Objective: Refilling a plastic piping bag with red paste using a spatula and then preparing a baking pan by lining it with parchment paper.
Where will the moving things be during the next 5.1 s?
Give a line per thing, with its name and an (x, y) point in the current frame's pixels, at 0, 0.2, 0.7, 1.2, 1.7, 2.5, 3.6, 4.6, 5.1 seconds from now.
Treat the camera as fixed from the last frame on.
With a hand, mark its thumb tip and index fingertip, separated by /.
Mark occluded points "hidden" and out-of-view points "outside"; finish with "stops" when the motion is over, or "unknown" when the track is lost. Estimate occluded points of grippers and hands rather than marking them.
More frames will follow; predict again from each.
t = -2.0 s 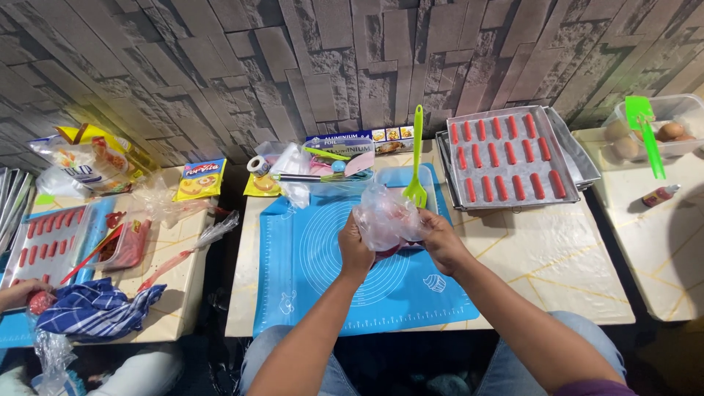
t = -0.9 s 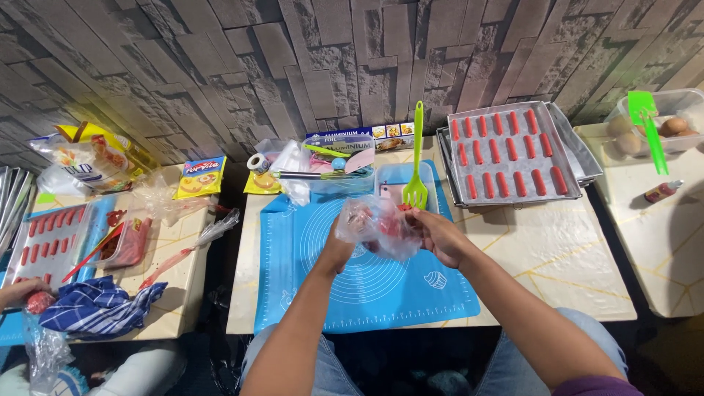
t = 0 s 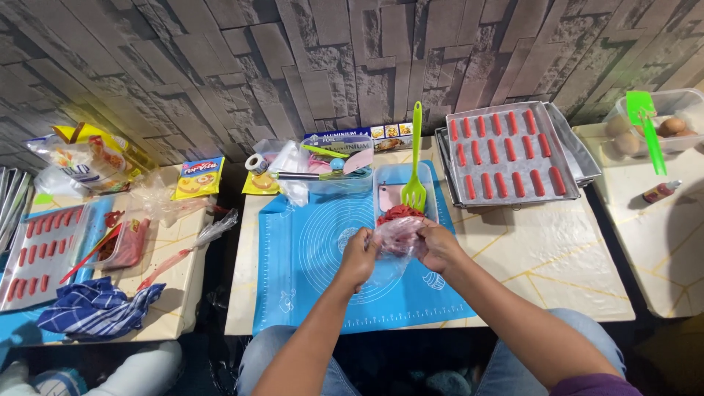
clear plastic piping bag with red paste: (396, 240) (389, 240) (383, 246) (388, 249) (404, 269) (364, 244) (354, 237) (348, 239) (345, 241)
left hand: (383, 239)/(383, 243) (362, 227)/(369, 232) (366, 234)/(369, 230) (366, 229)/(374, 237) (385, 244)/(415, 265) (395, 250)/(383, 245) (378, 229)/(369, 242) (361, 223)/(359, 234) (349, 218)/(359, 239)
right hand: (415, 226)/(407, 218) (408, 225)/(403, 221) (404, 232)/(399, 227) (401, 223)/(404, 231) (407, 223)/(405, 224) (370, 301)/(375, 308) (373, 292)/(371, 299) stops

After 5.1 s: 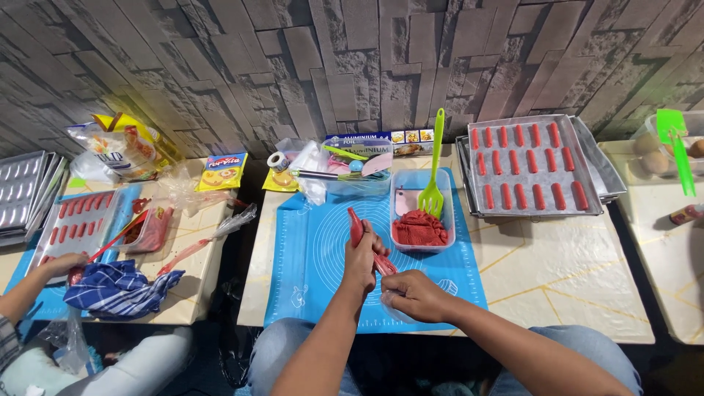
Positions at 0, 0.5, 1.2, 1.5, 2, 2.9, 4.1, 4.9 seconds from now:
clear plastic piping bag with red paste: (363, 240) (369, 252) (369, 254) (376, 258) (381, 248) (377, 228) (384, 231) (410, 230)
left hand: (367, 218)/(376, 240) (364, 215)/(367, 239) (342, 209)/(354, 229) (342, 204)/(357, 228) (347, 211)/(366, 219) (375, 222)/(386, 218) (399, 239)/(406, 241) (403, 263)/(407, 274)
right hand: (387, 294)/(389, 302) (389, 307)/(394, 312) (397, 298)/(388, 302) (408, 257)/(396, 240) (398, 269)/(394, 271) (401, 248)/(397, 260) (404, 270)/(402, 269) (395, 260)/(392, 252)

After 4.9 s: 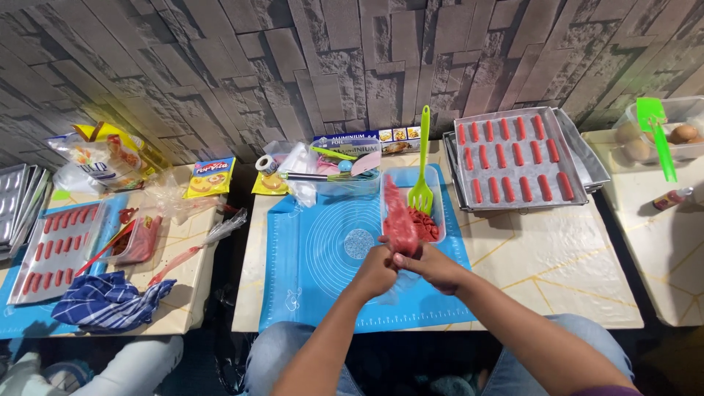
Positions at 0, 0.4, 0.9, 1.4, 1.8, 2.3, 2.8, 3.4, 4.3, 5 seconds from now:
clear plastic piping bag with red paste: (399, 228) (434, 216) (438, 217) (438, 214) (445, 211) (456, 213) (438, 214) (411, 232) (392, 265) (393, 262)
left hand: (394, 261)/(399, 271) (414, 256)/(418, 266) (438, 273)/(439, 278) (449, 282)/(445, 294) (453, 290)/(450, 300) (461, 299)/(456, 306) (437, 263)/(432, 252) (389, 242)/(398, 244) (388, 234)/(381, 226) (368, 231)/(355, 226)
right hand: (385, 258)/(382, 250) (416, 214)/(416, 224) (412, 228)/(427, 227) (418, 222)/(429, 223) (424, 216)/(431, 219) (436, 210)/(436, 193) (445, 199)/(433, 193) (431, 233)/(435, 245) (398, 258)/(392, 258) (404, 256)/(388, 264)

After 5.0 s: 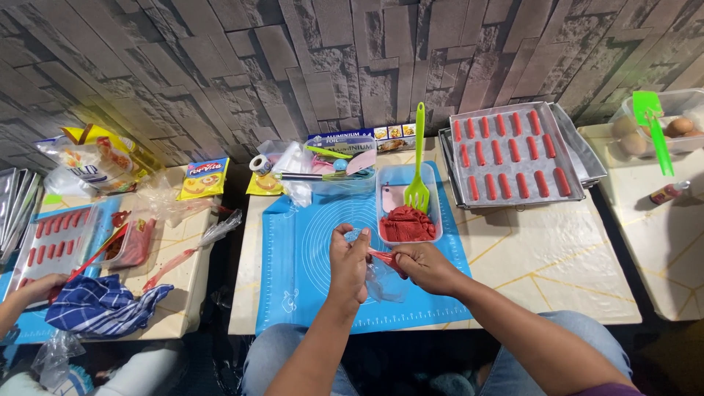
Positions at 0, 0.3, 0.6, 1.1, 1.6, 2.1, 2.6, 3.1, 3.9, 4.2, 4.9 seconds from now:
clear plastic piping bag with red paste: (391, 262) (397, 263) (402, 270) (389, 262) (397, 254) (397, 251) (396, 255) (422, 261) (401, 228) (419, 227) (418, 228)
left hand: (365, 231)/(352, 227) (360, 226)/(347, 224) (375, 232)/(368, 228) (383, 239)/(375, 230) (370, 237)/(363, 228) (363, 233)/(353, 226) (362, 231)/(363, 227) (396, 265)/(401, 253) (369, 233)/(378, 248) (393, 243)/(402, 260) (413, 267)/(416, 268)
right hand: (402, 256)/(386, 264) (403, 256)/(392, 267) (397, 260)/(390, 270) (390, 261)/(402, 272) (398, 255)/(399, 261) (401, 253)/(402, 260) (402, 254)/(396, 257) (400, 259)/(395, 243) (394, 260)/(399, 276) (409, 227)/(398, 237) (394, 240)/(401, 236)

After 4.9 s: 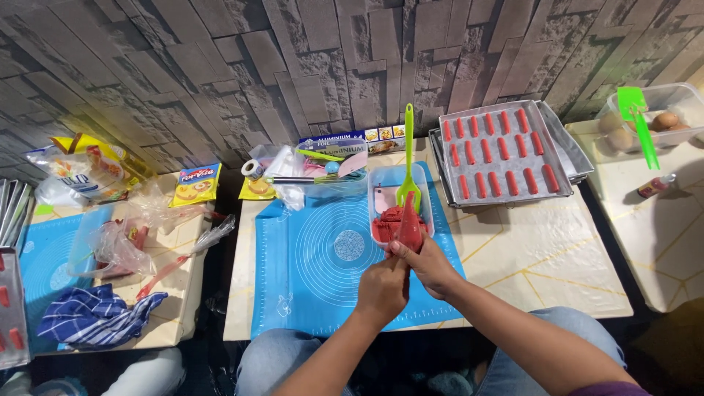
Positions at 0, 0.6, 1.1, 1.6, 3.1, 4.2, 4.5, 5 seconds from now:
clear plastic piping bag with red paste: (409, 229) (427, 220) (398, 243) (399, 242) (439, 212) (455, 215) (458, 214) (470, 208)
left hand: (405, 269)/(408, 269) (391, 247)/(394, 246) (376, 239)/(377, 219) (380, 243)/(377, 221) (372, 236)/(377, 217) (382, 265)/(379, 233) (392, 270)/(376, 260) (360, 211)/(356, 208)
right hand: (386, 242)/(392, 237) (402, 229)/(412, 222) (373, 263)/(384, 243) (376, 255)/(385, 249) (417, 217)/(427, 217) (433, 222)/(444, 224) (436, 220)/(447, 224) (448, 208)/(456, 214)

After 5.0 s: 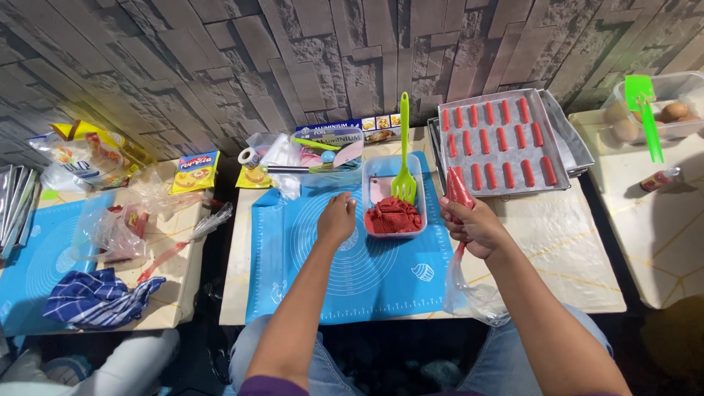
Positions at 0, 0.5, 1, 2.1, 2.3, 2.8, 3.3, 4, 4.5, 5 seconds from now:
clear plastic piping bag with red paste: (460, 198) (482, 189) (530, 173) (576, 171) (572, 172) (578, 169) (591, 164) (615, 164) (613, 167) (605, 174)
clear plastic tub of red paste: (394, 198) (393, 207) (324, 245) (261, 244) stops
lime green slotted spatula: (405, 152) (402, 160) (349, 204) (274, 196) stops
metal baking tray with piped red strips: (500, 142) (500, 142) (500, 142) (500, 142) (497, 147) (489, 144) (490, 127) (508, 112) (510, 125) (497, 155)
empty square metal baking tray: hidden hidden hidden hidden hidden hidden (484, 173) (494, 166) (411, 210) (383, 226)
left hand: (352, 200)/(349, 196) (366, 212)/(362, 193) (292, 238)/(297, 214) (224, 240)/(223, 217) (256, 211)/(252, 185) (351, 210)/(362, 199) (432, 204)/(442, 194) (441, 181)/(451, 172) (328, 236)/(333, 235) (311, 261)/(319, 259)
right hand: (437, 198)/(446, 204) (460, 189)/(466, 195) (503, 174)/(512, 177) (554, 181)/(568, 177) (551, 184)/(568, 181) (548, 172)/(563, 176) (568, 161)/(573, 166) (588, 158)/(600, 162) (583, 164)/(596, 169) (574, 176)/(590, 182)

